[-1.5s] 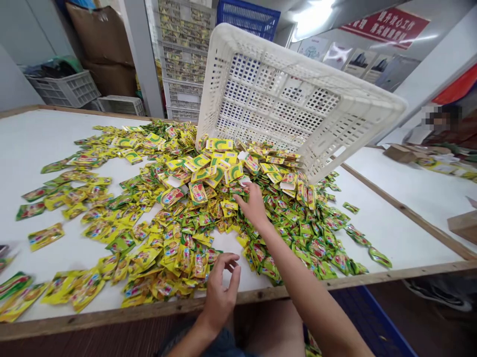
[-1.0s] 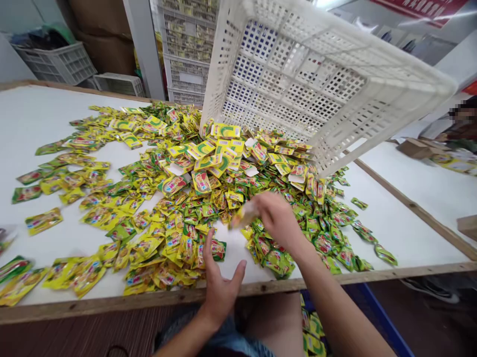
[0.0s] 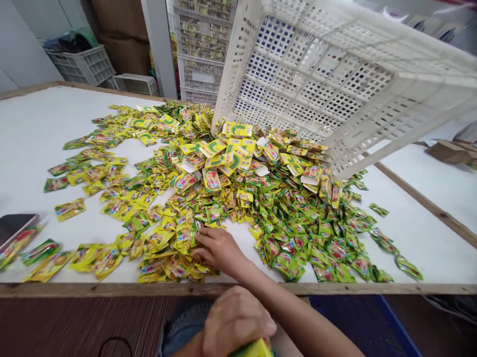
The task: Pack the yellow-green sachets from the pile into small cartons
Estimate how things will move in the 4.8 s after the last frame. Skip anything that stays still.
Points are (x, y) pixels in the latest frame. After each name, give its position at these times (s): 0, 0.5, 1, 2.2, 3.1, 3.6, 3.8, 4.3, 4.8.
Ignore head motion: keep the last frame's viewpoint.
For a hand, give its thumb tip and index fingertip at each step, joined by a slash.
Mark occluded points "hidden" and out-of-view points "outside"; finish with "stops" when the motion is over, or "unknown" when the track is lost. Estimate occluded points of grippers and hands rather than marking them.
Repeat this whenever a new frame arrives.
small yellow-green carton: (252, 349) (220, 263) (232, 250) (247, 263) (257, 270) (258, 265) (259, 267) (260, 262) (257, 262)
bunch of yellow-green sachets: (200, 238) (229, 225) (254, 235) (263, 238) (262, 242) (269, 233) (267, 243) (267, 241) (263, 242)
left hand: (263, 332)/(275, 315) (236, 264)/(234, 249) (239, 241)/(237, 230) (256, 254)/(256, 243) (276, 263)/(268, 262) (277, 264)/(270, 259) (279, 268)/(270, 263) (277, 266)/(271, 265) (271, 267)/(271, 260)
right hand: (197, 251)/(195, 235) (231, 224)/(229, 218) (259, 235)/(255, 220) (262, 243)/(259, 230) (269, 241)/(262, 239) (278, 232)/(276, 230) (274, 240)/(272, 239) (269, 243)/(271, 243) (262, 249)/(265, 245)

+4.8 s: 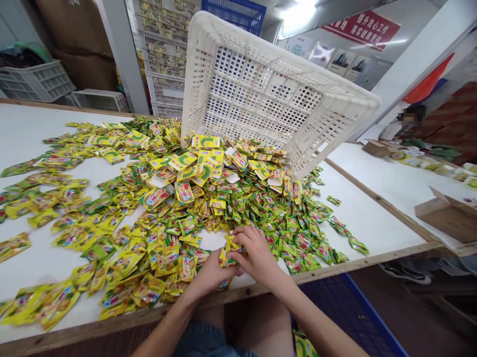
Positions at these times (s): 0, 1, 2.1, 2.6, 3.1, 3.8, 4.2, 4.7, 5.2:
small yellow-green carton: (227, 266) (227, 265) (220, 271) (220, 273) (220, 271) (338, 321) hidden hidden hidden
small yellow-green carton: (183, 191) (183, 191) (183, 191) (183, 191) (183, 191) (183, 191) (182, 192) (146, 232) (146, 249)
bunch of yellow-green sachets: hidden hidden hidden hidden hidden hidden hidden (186, 242) (186, 266)
left hand: (242, 268)/(242, 261) (239, 264)/(237, 254) (220, 260)/(224, 256) (220, 261)/(223, 256) (219, 258)/(223, 254) (218, 263)/(216, 249) (209, 282)/(205, 266) (160, 224)/(159, 214) (158, 238)/(158, 232)
right hand: (232, 252)/(234, 248) (240, 250)/(236, 243) (227, 254)/(224, 257) (227, 259)/(222, 256) (228, 254)/(224, 255) (294, 257)/(291, 252) (179, 203)/(189, 187) (187, 260)/(186, 243) (183, 276)/(189, 265)

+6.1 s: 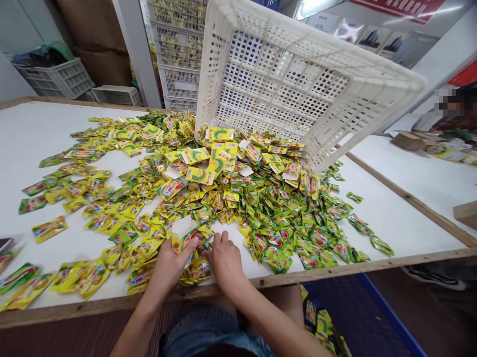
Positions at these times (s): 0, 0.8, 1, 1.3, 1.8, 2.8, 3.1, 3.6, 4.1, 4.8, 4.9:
small yellow-green carton: (186, 238) (224, 257) (230, 257) (242, 252) (239, 258) (241, 260) (241, 261) (241, 261) (341, 324) hidden hidden
small yellow-green carton: (198, 176) (198, 176) (198, 176) (198, 176) (198, 176) (198, 176) (198, 176) (198, 176) (198, 176) (191, 215) (181, 212)
bunch of yellow-green sachets: (211, 242) (245, 237) (260, 235) (247, 235) (242, 242) hidden hidden hidden hidden hidden hidden
left hand: (197, 237)/(195, 229) (232, 251)/(231, 243) (242, 250)/(241, 246) (258, 255)/(253, 252) (254, 255)/(254, 251) (239, 249)/(240, 242) (239, 248)/(242, 245) (238, 249)/(241, 247) (233, 250)/(235, 242) (196, 218)/(192, 199) (187, 215)/(183, 201)
right hand: (215, 248)/(217, 240) (242, 242)/(239, 232) (260, 232)/(257, 224) (254, 235)/(246, 231) (244, 243)/(245, 250) (248, 245)/(243, 241) (245, 247)/(241, 244) (243, 249)/(239, 245) (287, 231)/(278, 228) (211, 207)/(201, 202) (201, 217)/(201, 201)

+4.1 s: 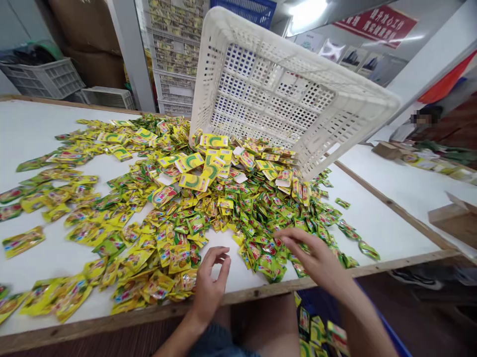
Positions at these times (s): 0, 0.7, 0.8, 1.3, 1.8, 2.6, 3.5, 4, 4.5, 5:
small yellow-green carton: (193, 181) (184, 224) (174, 220) (182, 237) (210, 255) (208, 264) (238, 263) (235, 265) stops
bunch of yellow-green sachets: hidden hidden (203, 214) (221, 237) (234, 241) (236, 246) (248, 248) (240, 252) hidden hidden
left hand: (228, 261)/(230, 252) (189, 227)/(186, 208) (180, 225)/(177, 209) (195, 241)/(194, 234) (223, 257)/(224, 253) (223, 259)/(222, 250) (252, 266)/(248, 264) (250, 264)/(251, 256) (247, 265)/(245, 250) (244, 263)/(241, 249)
right hand: (282, 240)/(273, 237) (205, 217)/(195, 212) (196, 227)/(195, 210) (223, 226)/(220, 222) (237, 230)/(231, 229) (235, 242)/(235, 239) (253, 248)/(246, 250) (243, 252)/(241, 255) (242, 257)/(240, 261) (243, 255)/(243, 248)

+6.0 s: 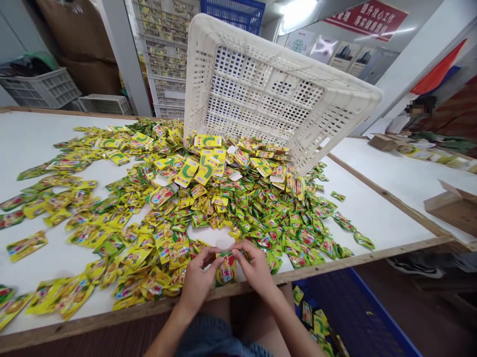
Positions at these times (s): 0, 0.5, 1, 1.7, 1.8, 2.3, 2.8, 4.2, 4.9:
small yellow-green carton: (226, 267) (227, 267) (228, 266) (346, 298) (340, 317) hidden hidden hidden hidden
small yellow-green carton: (161, 196) (161, 196) (161, 196) (161, 196) (161, 194) (144, 205) (140, 223) (216, 256) (220, 250)
bunch of yellow-green sachets: hidden hidden hidden hidden hidden (193, 208) (178, 205) (240, 239) (242, 236)
left hand: (223, 259)/(222, 255) (226, 258)/(229, 254) (226, 255)/(229, 250) (187, 212)/(180, 198) (167, 200)/(158, 188) (151, 212)/(147, 206) (155, 226)/(152, 218) (219, 258)/(225, 251) (227, 257)/(229, 248)
right hand: (236, 250)/(231, 253) (233, 255)/(228, 252) (234, 251)/(230, 250) (337, 277)/(334, 270) (330, 276)/(327, 268) (198, 216)/(190, 212) (183, 209)/(175, 207) (237, 237)/(236, 237) (238, 228)/(240, 228)

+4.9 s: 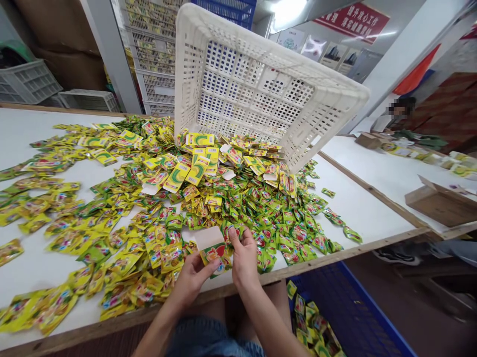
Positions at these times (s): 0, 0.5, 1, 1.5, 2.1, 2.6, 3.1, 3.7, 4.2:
small yellow-green carton: (213, 252) (233, 262) (228, 257) (228, 258) (226, 254) (223, 266) (223, 264) (223, 267) hidden
bunch of yellow-green sachets: (236, 236) (250, 245) (254, 225) (236, 239) hidden hidden hidden hidden hidden
left hand: (221, 258)/(223, 249) (235, 270)/(236, 266) (235, 261)/(235, 256) (235, 259)/(232, 257) (228, 251)/(225, 239) (223, 251)/(227, 250) (222, 251)/(225, 248) (225, 259)/(229, 255) (168, 181)/(179, 171)
right hand: (231, 228)/(234, 228) (242, 255)/(235, 241) (251, 227)/(253, 220) (237, 238)/(235, 236) (235, 248)/(233, 241) (233, 251)/(229, 249) (230, 250)/(225, 249) (230, 257)/(226, 254) (299, 272)/(293, 268)

